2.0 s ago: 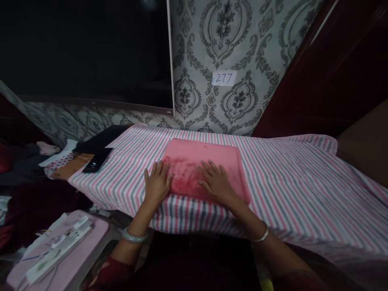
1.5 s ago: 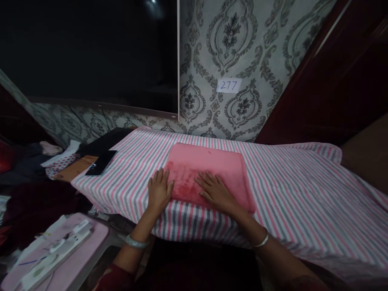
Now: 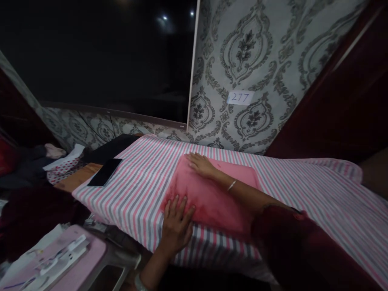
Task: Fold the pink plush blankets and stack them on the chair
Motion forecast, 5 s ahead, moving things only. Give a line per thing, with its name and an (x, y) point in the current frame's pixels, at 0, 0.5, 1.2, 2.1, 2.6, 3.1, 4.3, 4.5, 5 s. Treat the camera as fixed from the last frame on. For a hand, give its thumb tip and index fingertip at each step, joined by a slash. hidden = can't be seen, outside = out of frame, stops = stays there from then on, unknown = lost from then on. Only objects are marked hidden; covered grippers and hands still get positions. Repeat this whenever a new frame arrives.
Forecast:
left hand: (189, 220)/(194, 207) (233, 233)/(237, 213) (230, 232)/(235, 215) (262, 255)/(266, 229) (245, 249)/(251, 234) (213, 232)/(211, 209) (183, 215)/(183, 199) (184, 213)/(183, 197) (219, 227)/(219, 205)
right hand: (188, 165)/(186, 157) (219, 196)/(211, 183) (227, 162)/(223, 158) (233, 176)/(229, 166) (226, 188)/(218, 176) (211, 205)/(203, 190) (189, 154)/(188, 152) (187, 174)/(183, 165) (213, 200)/(202, 191)

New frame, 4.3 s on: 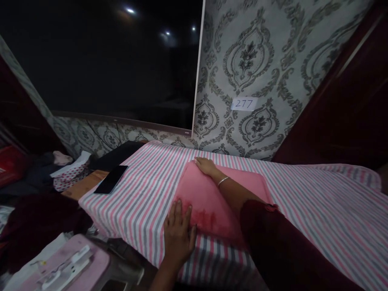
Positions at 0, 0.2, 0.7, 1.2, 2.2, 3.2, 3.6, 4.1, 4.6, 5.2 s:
left hand: (191, 223)/(191, 206) (191, 222)/(190, 205) (230, 237)/(229, 213) (226, 239)/(231, 218) (273, 257)/(272, 232) (277, 266)/(274, 234) (268, 244)/(270, 223) (261, 222)/(262, 217) (266, 237)/(270, 224) (236, 221)/(240, 213)
right hand: (195, 159)/(194, 158) (194, 181)/(189, 171) (222, 208)/(210, 198) (216, 176)/(211, 168) (242, 205)/(229, 193) (269, 172)/(260, 169) (293, 230)/(282, 223) (293, 237)/(280, 223) (287, 239)/(283, 223) (285, 236)/(284, 223)

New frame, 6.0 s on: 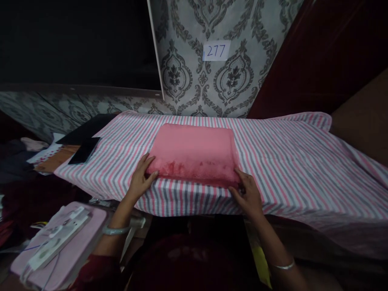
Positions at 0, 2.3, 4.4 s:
left hand: (158, 171)/(154, 157) (145, 170)/(142, 173) (168, 125)/(165, 125)
right hand: (229, 185)/(234, 168) (236, 179)/(240, 180) (221, 129)/(223, 130)

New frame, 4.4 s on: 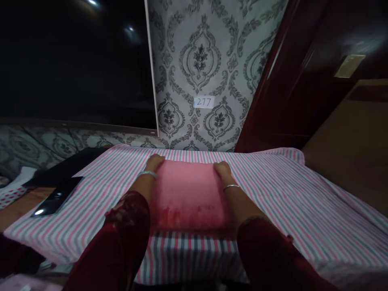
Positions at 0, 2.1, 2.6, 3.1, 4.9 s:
left hand: (164, 161)/(161, 161) (159, 160)/(159, 164) (159, 173)/(155, 178) (154, 180)/(151, 178) (163, 165)/(158, 169)
right hand: (216, 165)/(218, 165) (218, 164)/(220, 165) (224, 178)/(218, 178) (223, 185)/(223, 181) unknown

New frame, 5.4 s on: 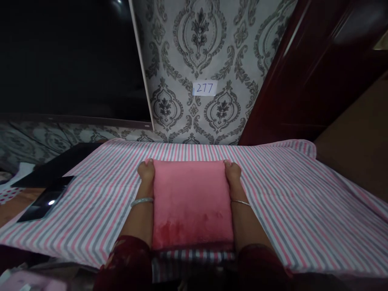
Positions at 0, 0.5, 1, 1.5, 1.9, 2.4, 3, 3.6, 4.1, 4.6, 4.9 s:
left hand: (151, 159)/(149, 162) (155, 160)/(153, 163) (149, 180)/(152, 187) (149, 191)/(148, 186) (146, 206)/(146, 201) (146, 204)/(143, 201) (153, 179)/(147, 180) (205, 179)/(203, 166) (205, 180)/(203, 167) (203, 178)/(202, 166) (206, 188)/(204, 173)

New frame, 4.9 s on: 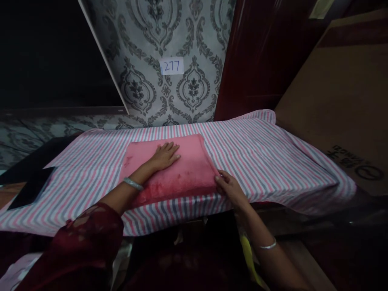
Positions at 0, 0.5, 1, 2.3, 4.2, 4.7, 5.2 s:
pink plush blanket: (170, 168) (170, 168) (170, 168) (173, 151) (179, 176) stops
left hand: (180, 157)/(179, 147) (151, 198)/(165, 182) (146, 205)/(148, 184) (79, 115)/(79, 103) (146, 145)/(142, 145) (137, 148)/(135, 149) (139, 146)/(135, 147)
right hand: (214, 176)/(212, 173) (217, 176)/(217, 173) (196, 196)/(194, 175) (228, 108)/(227, 87) (202, 137)/(205, 140) (209, 140)/(212, 143) (205, 140)/(210, 138)

